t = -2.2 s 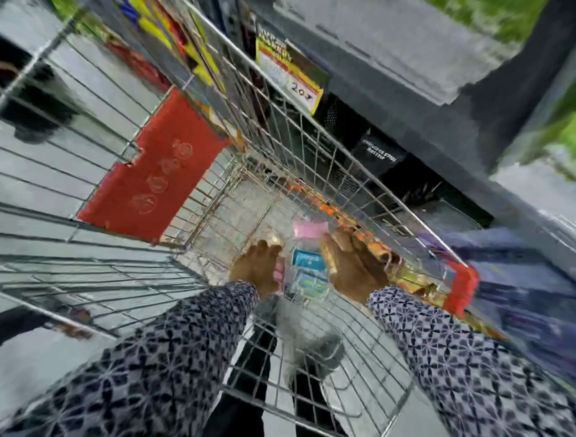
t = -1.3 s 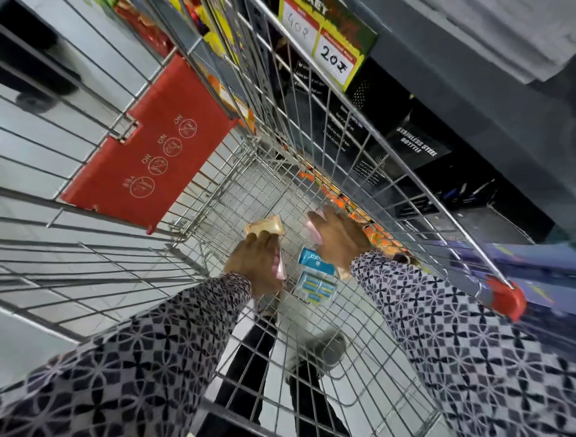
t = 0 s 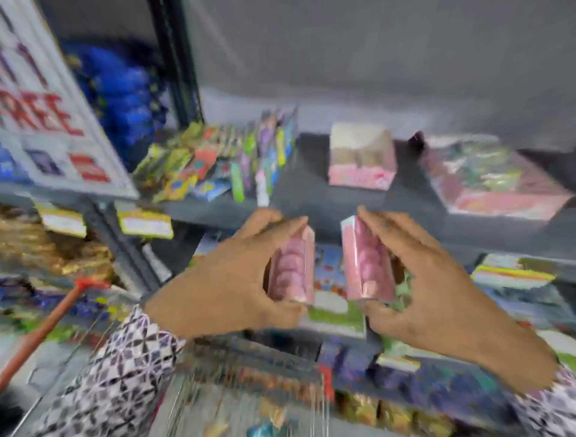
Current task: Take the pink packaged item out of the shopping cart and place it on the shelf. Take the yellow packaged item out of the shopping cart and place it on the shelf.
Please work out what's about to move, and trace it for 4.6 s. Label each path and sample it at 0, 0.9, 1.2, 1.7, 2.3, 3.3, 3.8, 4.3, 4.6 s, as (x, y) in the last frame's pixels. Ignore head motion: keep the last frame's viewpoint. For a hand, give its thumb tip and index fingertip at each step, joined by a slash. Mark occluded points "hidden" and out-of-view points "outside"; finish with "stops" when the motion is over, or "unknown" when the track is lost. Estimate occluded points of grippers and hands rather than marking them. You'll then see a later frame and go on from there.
pink eraser pack: (292, 266) (346, 159) (351, 160) (346, 161) stops
pink eraser pack: (366, 259) (374, 160) (367, 160) (376, 162) stops
yellow-orange eraser pack: (216, 429) hidden hidden hidden hidden (223, 408) (309, 266) (352, 148) (349, 146)
pale yellow eraser pack: (273, 414) (273, 414) (273, 414) (273, 414) (273, 414) (257, 405) (384, 269) (381, 152) (383, 150)
left hand: (295, 312)/(305, 227) (350, 166)/(341, 163) (352, 157)/(341, 159) (309, 240)/(315, 224) (227, 432)/(227, 412) (228, 436)/(221, 397) (321, 326)/(311, 214) (353, 172)/(348, 144) (346, 172)/(354, 145)
right hand: (366, 307)/(362, 214) (373, 170)/(369, 156) (376, 162)/(364, 152) (347, 242)/(345, 214) (286, 406)/(269, 391) (268, 426)/(254, 386) (375, 338)/(367, 233) (372, 179)/(367, 147) (370, 170)/(370, 138)

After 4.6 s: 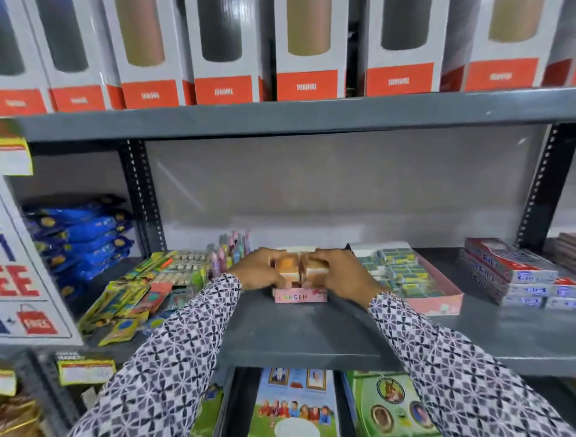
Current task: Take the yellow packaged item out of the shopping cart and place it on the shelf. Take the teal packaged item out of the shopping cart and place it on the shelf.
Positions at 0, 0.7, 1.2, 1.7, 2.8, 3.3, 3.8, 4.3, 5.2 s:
teal eraser packet: outside outside outside outside outside (308, 337) (385, 268) (390, 281) (391, 279)
teal eraser packet: outside outside outside outside outside (380, 361) (430, 286) (424, 288) (423, 285)
left hand: (286, 291)/(293, 264) (288, 281)/(288, 258) (264, 348)/(257, 307) outside outside (282, 339)/(284, 326) (382, 281)/(377, 271) (362, 276)/(387, 273) (404, 280)/(387, 279)
right hand: (305, 287)/(303, 259) (312, 275)/(309, 263) (294, 341)/(298, 300) outside outside (383, 380)/(405, 354) (425, 279)/(441, 272) (424, 286)/(421, 277) (431, 286)/(423, 289)

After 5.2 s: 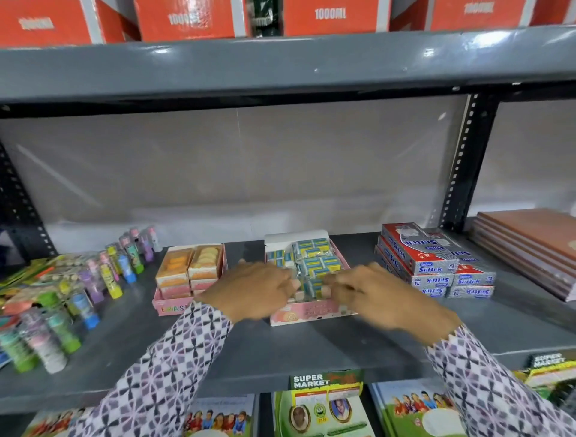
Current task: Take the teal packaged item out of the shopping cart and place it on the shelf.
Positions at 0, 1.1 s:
left hand: (299, 280)/(290, 277) (298, 289)/(287, 259)
right hand: (322, 288)/(322, 288) (307, 271)/(309, 250)

